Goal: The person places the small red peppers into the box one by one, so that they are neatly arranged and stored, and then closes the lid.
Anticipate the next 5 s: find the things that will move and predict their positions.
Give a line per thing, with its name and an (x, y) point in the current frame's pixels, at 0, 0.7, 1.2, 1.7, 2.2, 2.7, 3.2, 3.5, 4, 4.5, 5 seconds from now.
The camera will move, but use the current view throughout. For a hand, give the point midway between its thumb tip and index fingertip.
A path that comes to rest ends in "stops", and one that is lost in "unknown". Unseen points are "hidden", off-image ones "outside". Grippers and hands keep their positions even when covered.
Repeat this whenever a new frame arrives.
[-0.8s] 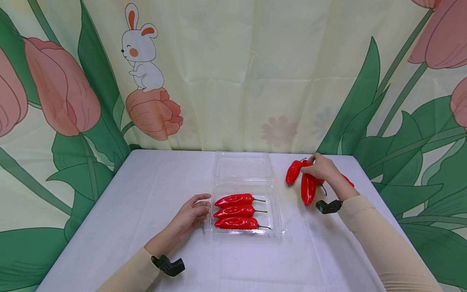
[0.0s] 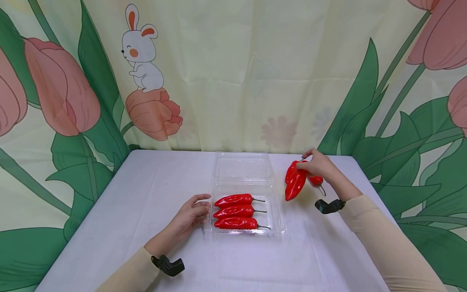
red pepper: (296, 184) (284, 186) (273, 189) (258, 195) (245, 207) (237, 216) (235, 220) stops
right hand: (304, 164) (293, 171) (285, 177) (273, 186) (260, 200) (252, 211) (244, 217) (246, 211) (254, 194) (267, 181) (279, 177)

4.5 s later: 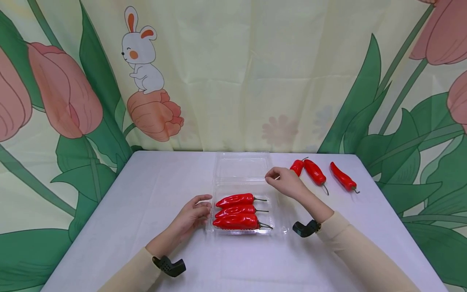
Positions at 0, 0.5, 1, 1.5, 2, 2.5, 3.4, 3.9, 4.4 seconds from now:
red pepper: (296, 168) (296, 168) (296, 168) (294, 176) (294, 178) (293, 173) (289, 164) (277, 166) (262, 176)
right hand: (269, 181) (280, 176) (290, 173) (297, 174) (299, 177) (298, 173) (294, 165) (284, 168) (270, 178)

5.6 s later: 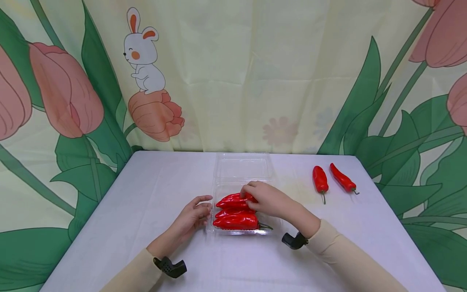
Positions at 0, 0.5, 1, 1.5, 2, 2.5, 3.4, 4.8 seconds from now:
right hand: (248, 203) (244, 206) (239, 207) (239, 203) (246, 200) (251, 196) (264, 185) (305, 176)

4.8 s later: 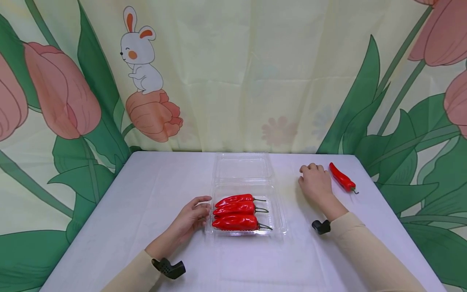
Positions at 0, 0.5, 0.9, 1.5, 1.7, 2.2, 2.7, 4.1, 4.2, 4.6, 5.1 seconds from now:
red pepper: hidden (319, 172) (319, 174) (311, 177) (307, 177) (304, 175) (296, 173) (268, 181) (266, 182) (257, 187) (245, 196)
right hand: (304, 176) (320, 183) (324, 182) (317, 179) (315, 179) (314, 176) (307, 171) (279, 179) (276, 180) (267, 185) (255, 193)

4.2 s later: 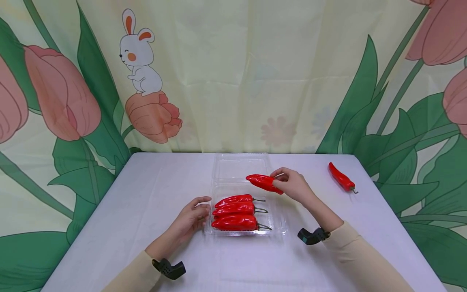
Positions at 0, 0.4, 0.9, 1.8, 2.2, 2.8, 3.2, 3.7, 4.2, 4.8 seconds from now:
red pepper: (265, 182) (256, 187) (244, 196) (231, 201) (232, 200) stops
right hand: (275, 181) (266, 185) (254, 193) (239, 201) (237, 199) (248, 190) (260, 183) (272, 181) (296, 179) (335, 182)

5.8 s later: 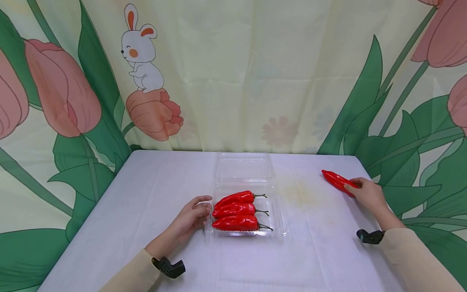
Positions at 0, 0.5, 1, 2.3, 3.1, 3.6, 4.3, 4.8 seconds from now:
curved red pepper: (339, 182) (337, 183) (329, 182) (306, 181) (295, 181) (285, 181) (270, 185) (261, 185)
right hand: (352, 186) (350, 186) (343, 184) (322, 179) (311, 179) (300, 179) (283, 181) (273, 182)

